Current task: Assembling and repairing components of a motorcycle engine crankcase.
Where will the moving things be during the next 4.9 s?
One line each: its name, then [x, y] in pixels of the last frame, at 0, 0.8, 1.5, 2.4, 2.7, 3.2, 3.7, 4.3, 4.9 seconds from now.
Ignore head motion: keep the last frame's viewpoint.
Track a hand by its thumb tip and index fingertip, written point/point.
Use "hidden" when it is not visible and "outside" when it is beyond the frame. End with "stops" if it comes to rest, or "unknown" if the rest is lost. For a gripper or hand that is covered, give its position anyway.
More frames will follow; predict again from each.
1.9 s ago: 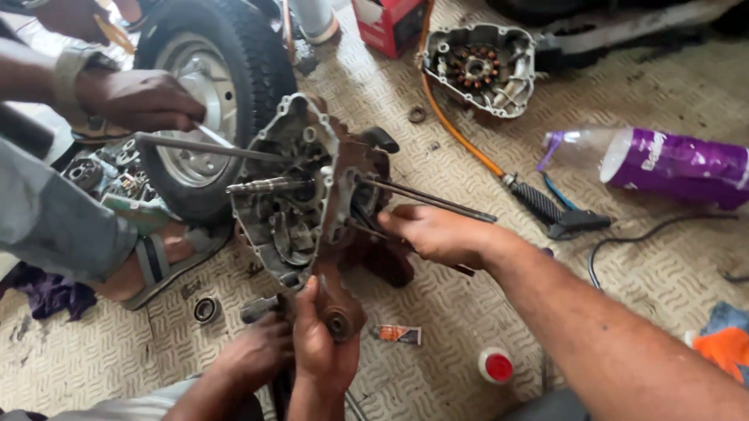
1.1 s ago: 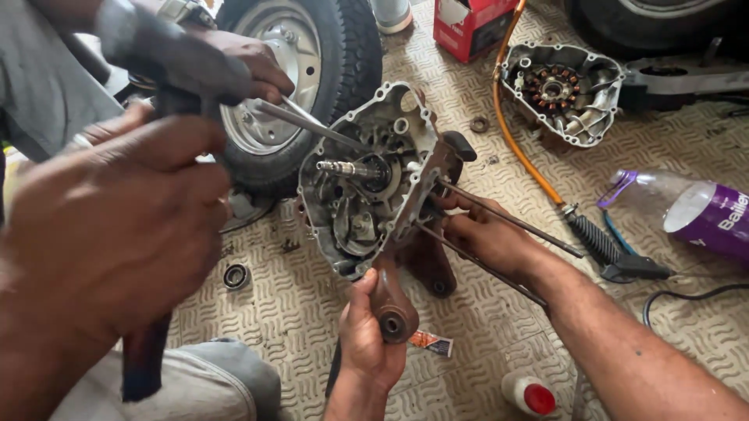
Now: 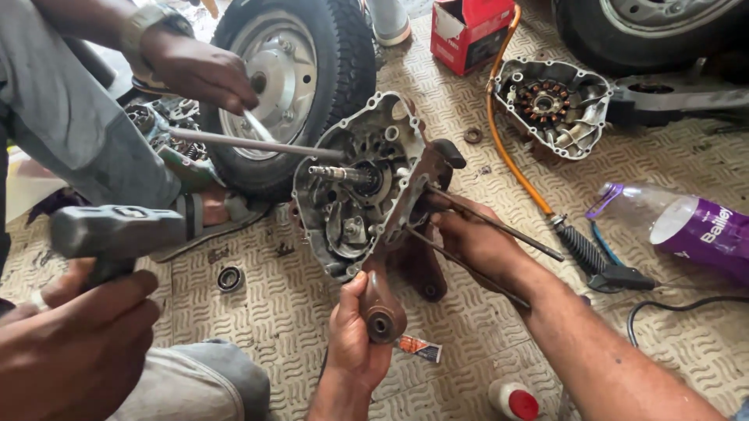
engine crankcase with crankshaft and long studs: [377, 196] [378, 198] [376, 198] [378, 198] [377, 196] [398, 200] [404, 207] [394, 206] [393, 205]
left hand: [358, 277]/[370, 279] [356, 280]/[378, 278] [359, 278]/[383, 278] [361, 280]/[381, 278] [362, 280]/[382, 279] [366, 280]/[384, 292] [365, 279]/[390, 281] [353, 282]/[377, 279] [355, 284]/[378, 280]
right hand: [436, 226]/[422, 212] [433, 227]/[430, 238] [430, 232]/[427, 246] [431, 217]/[423, 236] [433, 216]/[423, 230] [436, 227]/[423, 225] stops

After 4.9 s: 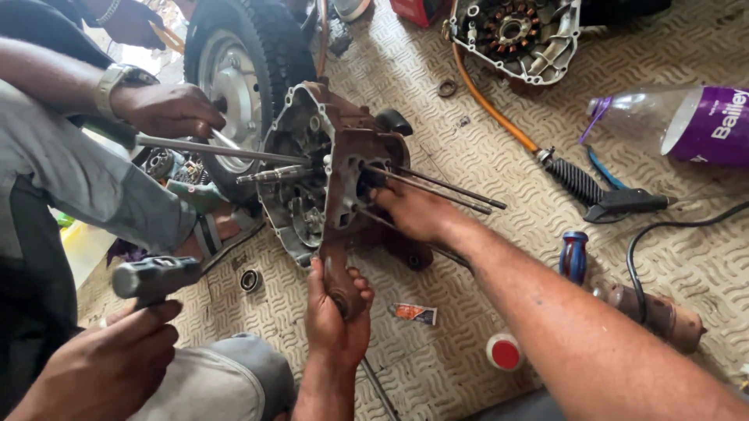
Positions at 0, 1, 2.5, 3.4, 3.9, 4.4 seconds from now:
left hand: [310, 264]/[337, 256] [309, 218]/[302, 228] [309, 214]/[301, 225] [310, 212]/[303, 220] [311, 218]/[300, 221] [312, 220]/[305, 229]

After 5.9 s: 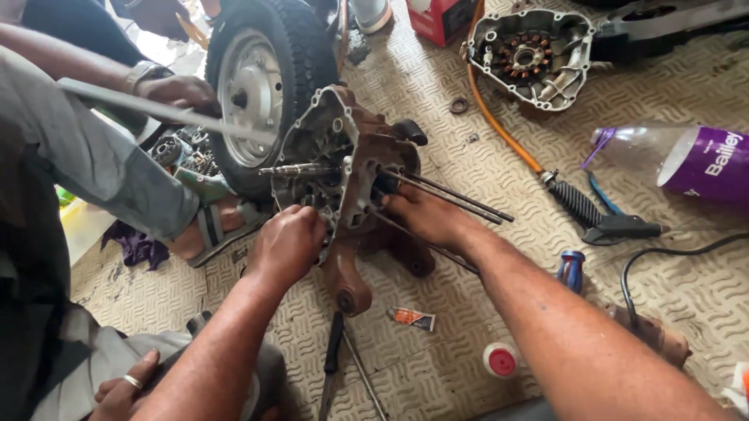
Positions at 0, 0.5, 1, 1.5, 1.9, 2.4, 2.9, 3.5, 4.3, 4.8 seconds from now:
engine crankcase with crankshaft and long studs: [344, 181] [346, 181] [338, 186] [341, 181] [330, 181] [315, 184] stops
left hand: [322, 219]/[312, 224] [318, 251]/[344, 253] [316, 257]/[346, 263] [319, 251]/[355, 262] [327, 287]/[348, 289] [318, 276]/[347, 272] [316, 279]/[344, 285] stops
right hand: [387, 200]/[386, 194] [388, 202]/[385, 195] [385, 201]/[383, 188] [387, 197]/[393, 198] [378, 196]/[390, 211] [367, 201]/[369, 208] [369, 199]/[378, 213] stops

